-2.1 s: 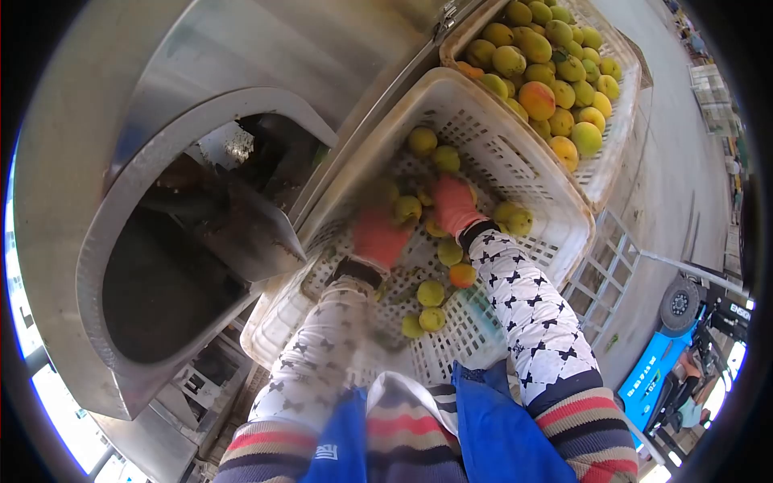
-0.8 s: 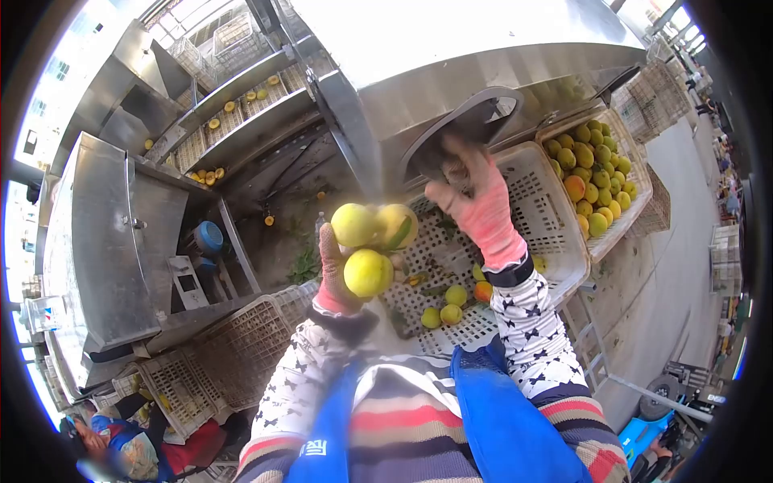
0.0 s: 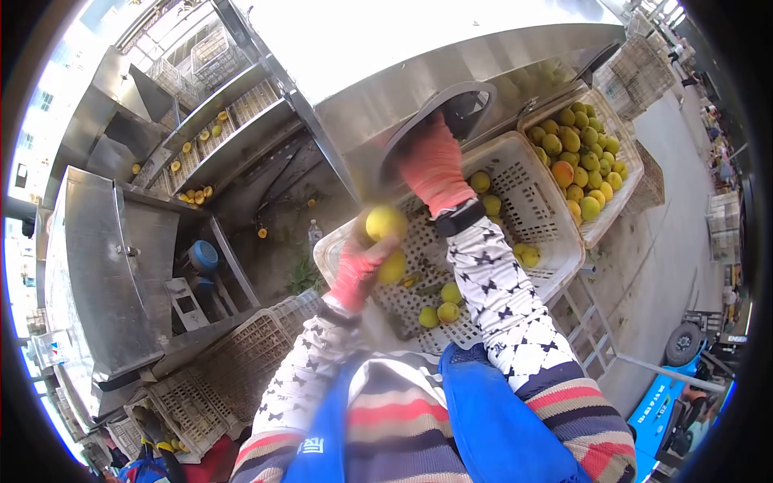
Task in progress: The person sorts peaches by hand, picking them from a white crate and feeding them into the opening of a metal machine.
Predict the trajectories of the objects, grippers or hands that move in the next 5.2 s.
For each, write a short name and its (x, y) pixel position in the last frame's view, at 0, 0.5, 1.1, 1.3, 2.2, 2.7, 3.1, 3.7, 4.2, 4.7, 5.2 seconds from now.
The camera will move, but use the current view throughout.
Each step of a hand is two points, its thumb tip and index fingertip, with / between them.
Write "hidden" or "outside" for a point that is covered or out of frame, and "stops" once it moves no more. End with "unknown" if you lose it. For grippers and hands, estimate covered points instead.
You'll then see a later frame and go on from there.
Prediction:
yellow-green peach: (385, 225) (419, 229) hidden hidden hidden hidden hidden hidden hidden hidden hidden
yellow-green peach: (389, 266) (398, 276) (386, 222) (416, 221) hidden hidden hidden hidden hidden hidden hidden
yellow-green peach: (489, 205) (489, 205) (489, 205) (489, 205) (489, 205) (489, 204) (494, 182) hidden hidden hidden hidden
yellow-green peach: (452, 292) (452, 292) (452, 292) (452, 292) (452, 292) (464, 296) (468, 271) (397, 240) (423, 229) hidden hidden
yellow-green peach with blush: (448, 313) (448, 313) (448, 313) (448, 313) (448, 313) (451, 299) (454, 287) (393, 281) (407, 287) (403, 242) (427, 226)
left hand: (395, 237)/(383, 208) (415, 250)/(415, 209) (365, 209)/(383, 201) (388, 221)/(401, 199) (451, 307)/(437, 299) (466, 308)/(460, 280) (475, 282)/(474, 265) (375, 234)/(407, 240) (394, 218)/(428, 222) (384, 209)/(401, 207) (406, 206)/(423, 197)
right hand: (398, 148)/(409, 127) (421, 259)/(412, 199) (405, 204)/(425, 150) (409, 247)/(422, 188) (493, 139)/(493, 129) (481, 215)/(496, 198) (490, 193)/(494, 163) (403, 141)/(424, 115) (413, 263)/(432, 197) (392, 153)/(409, 123) (421, 246)/(427, 181)

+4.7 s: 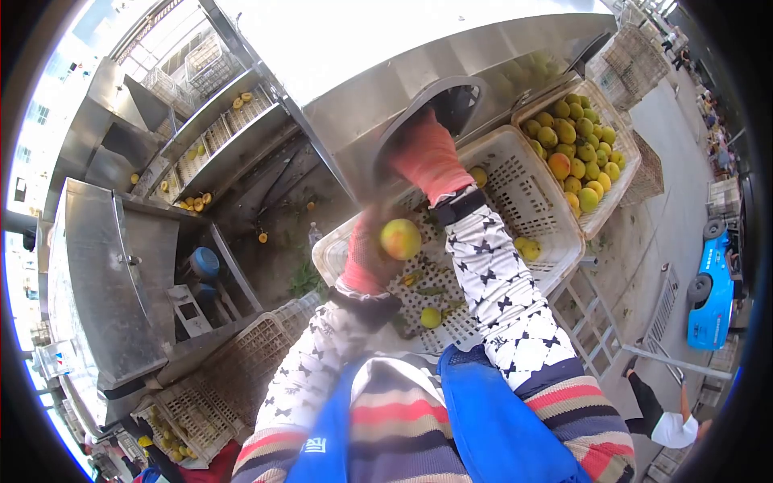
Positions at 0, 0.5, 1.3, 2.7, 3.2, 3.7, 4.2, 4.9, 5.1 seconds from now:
yellow-green peach with blush: (400, 239) (420, 221) hidden hidden hidden hidden hidden hidden hidden
yellow peach: (477, 176) (477, 176) (477, 176) (411, 184) hidden hidden hidden hidden hidden
yellow-orange peach: (471, 231) (471, 231) (471, 231) (448, 245) (389, 223) (425, 180) hidden hidden hidden
green peach: (430, 318) (430, 318) hidden (427, 277) (383, 267) (409, 242) (403, 218) hidden hidden
left hand: (379, 207)/(397, 205) (400, 203)/(417, 194) (447, 324)/(436, 311) (456, 257)/(466, 245) (366, 219)/(401, 219) (389, 205)/(411, 199) (404, 211)/(404, 199) (392, 226)/(397, 220) (427, 235)/(429, 232)
right hand: (385, 151)/(401, 120) (416, 242)/(420, 177) (487, 157)/(492, 147) (402, 189)/(430, 134) (404, 247)/(414, 186) (414, 201)/(435, 152) (399, 241)/(404, 175) (388, 162)/(403, 127) (455, 131)/(461, 111)

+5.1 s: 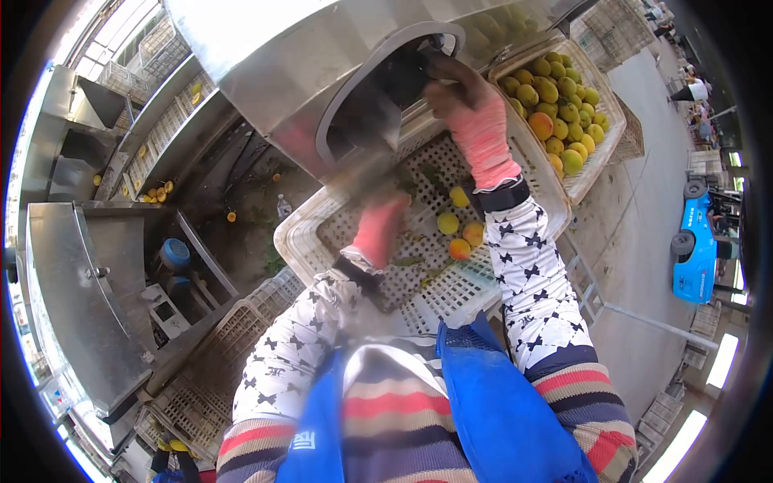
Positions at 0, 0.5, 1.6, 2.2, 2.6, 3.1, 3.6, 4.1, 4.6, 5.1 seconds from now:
yellow-green peach: (460, 194) (460, 194) (420, 210) (363, 221) (326, 226) (312, 220) (326, 203) (338, 198) (356, 119) hidden
green peach: (448, 223) (455, 221) (416, 248) (379, 274) (349, 278) (333, 263) (348, 264) (348, 249) (365, 220) (379, 182)
yellow-green peach: hidden hidden (445, 226) (402, 227) (371, 226) (356, 219) (384, 205) hidden hidden hidden
pale green peach: hidden hidden (472, 224) (438, 208) (378, 117) hidden hidden hidden hidden hidden
left hand: (399, 206)/(401, 203) (461, 228)/(453, 212) (389, 195)/(436, 217) (313, 223)/(391, 208) (279, 232)/(348, 206) (271, 230)/(333, 202) (286, 213)/(361, 192) (316, 204)/(351, 194) (333, 185)/(362, 177) (372, 192)/(381, 177)
right hand: (427, 91)/(433, 67) (492, 201)/(493, 200) (454, 229)/(449, 214) (431, 231)/(438, 166) (354, 128)/(382, 99) (354, 127)/(371, 98) (384, 243)/(384, 165) (342, 113)/(361, 72) (348, 127)/(372, 87) (369, 204)/(385, 141)

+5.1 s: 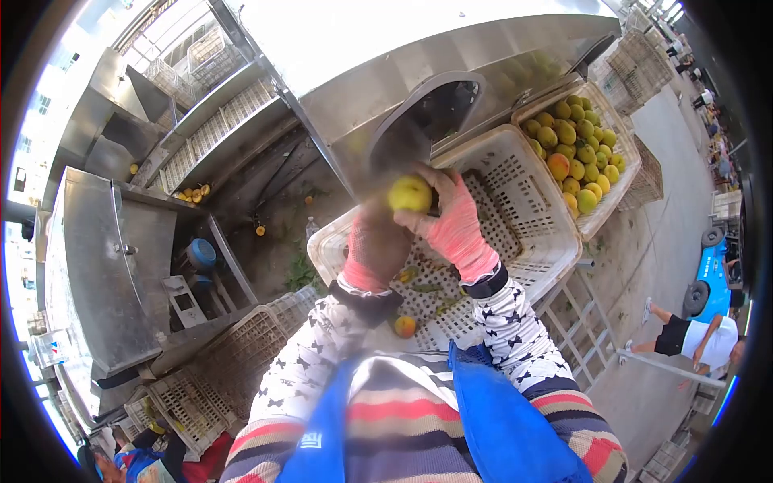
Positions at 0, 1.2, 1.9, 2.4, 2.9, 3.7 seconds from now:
red and yellow peach: (405, 326) hidden (401, 276) (367, 272) (395, 260) (382, 218)
orange-red peach: hidden (457, 286) (430, 245) (371, 229) (411, 211) hidden
left hand: (403, 207)/(410, 197) (408, 338)/(406, 335) (429, 251)/(441, 232) (351, 228)/(381, 230) (392, 206)/(413, 199) (364, 212)/(376, 198)
right hand: (399, 217)/(416, 166) (453, 275)/(462, 269) (449, 175)/(458, 134) (391, 131)/(403, 119) (412, 248)/(418, 177) (392, 163)/(416, 119)

